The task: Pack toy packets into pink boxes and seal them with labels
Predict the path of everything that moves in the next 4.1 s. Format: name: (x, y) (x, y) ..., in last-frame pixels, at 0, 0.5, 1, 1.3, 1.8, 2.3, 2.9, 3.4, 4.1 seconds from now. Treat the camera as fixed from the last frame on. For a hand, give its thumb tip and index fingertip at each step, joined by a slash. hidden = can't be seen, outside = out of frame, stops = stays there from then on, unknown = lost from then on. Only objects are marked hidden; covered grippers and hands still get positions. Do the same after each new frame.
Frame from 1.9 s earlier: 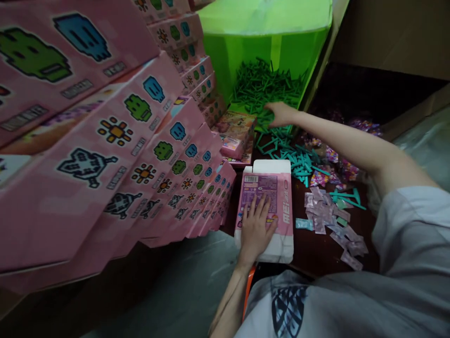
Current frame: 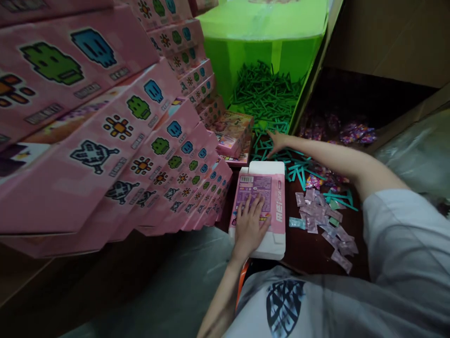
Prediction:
handful of teal plastic tools: hidden hidden hidden (294, 167) (291, 166) (274, 110) hidden hidden hidden
right hand: (268, 156)/(267, 132) (269, 153)/(269, 148) unknown

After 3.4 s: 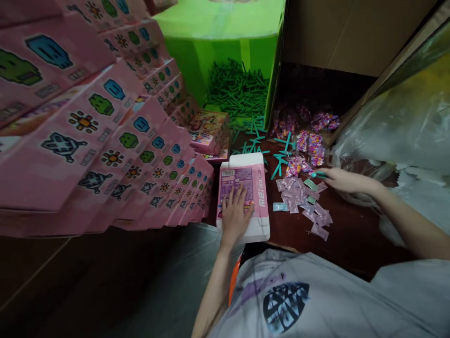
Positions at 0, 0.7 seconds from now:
right hand: (321, 181)/(310, 174) (278, 159)/(274, 159)

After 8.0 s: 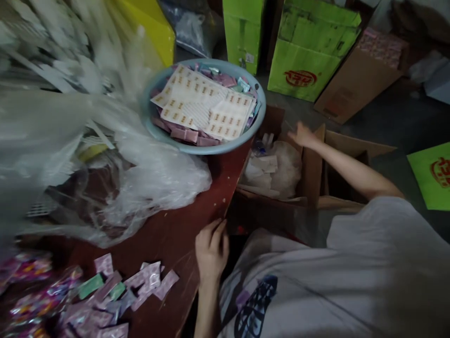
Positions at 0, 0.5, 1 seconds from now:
left hand: (224, 232)/(227, 221) (272, 197)/(269, 190) (278, 205)/(272, 202)
right hand: (287, 128)/(292, 125) (258, 170)/(257, 173) unknown

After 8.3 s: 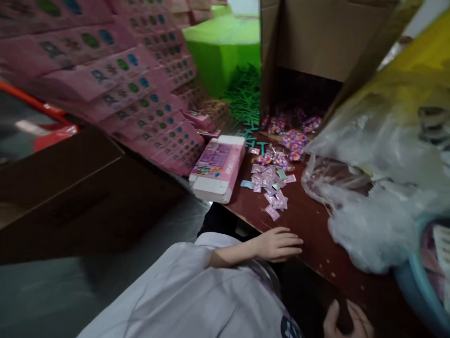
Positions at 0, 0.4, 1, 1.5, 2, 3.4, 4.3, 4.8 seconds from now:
bunch of small pink packets: (271, 186) (269, 181) (268, 176) (267, 177) (263, 176) (254, 175) outside hidden
left hand: (291, 257)/(301, 251) (191, 178)/(186, 172) (261, 182)/(249, 170) (259, 185)/(255, 171) (248, 177)/(244, 168) (242, 172)/(246, 165) (274, 190)/(273, 181) (263, 185)/(261, 176)
right hand: (337, 291)/(343, 295) (257, 206)/(271, 185) (283, 178)/(298, 172) (249, 165)/(247, 157) (250, 169)/(249, 168) unknown

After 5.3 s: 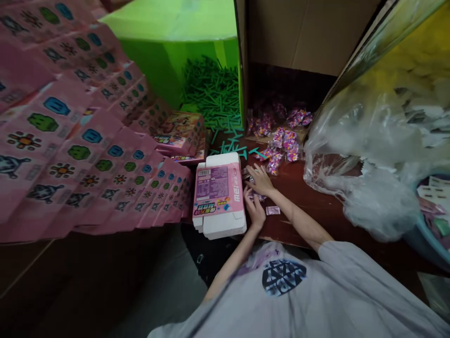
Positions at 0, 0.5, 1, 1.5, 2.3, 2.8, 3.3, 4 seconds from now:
handful of small pink packets: (256, 192) (274, 210) (279, 212) (275, 205) outside hidden hidden hidden
few small pink packets: hidden hidden hidden hidden (272, 200) (276, 197) (272, 197) (281, 209)
small mint green packet: (269, 183) (273, 198) (279, 205) (276, 207) (291, 178) (287, 178) (341, 204) hidden
left hand: (254, 195)/(252, 189) (257, 195)/(254, 185) (286, 231)/(274, 201) (267, 214)/(272, 204) (270, 209)/(273, 201) (270, 208)/(272, 203) (275, 197)/(269, 185) (285, 208)/(280, 197)
right hand: (246, 181)/(245, 169) (271, 193)/(268, 181) (276, 233)/(280, 196) (280, 203)/(275, 200) outside (282, 188)/(285, 176) (339, 203)/(339, 196) outside

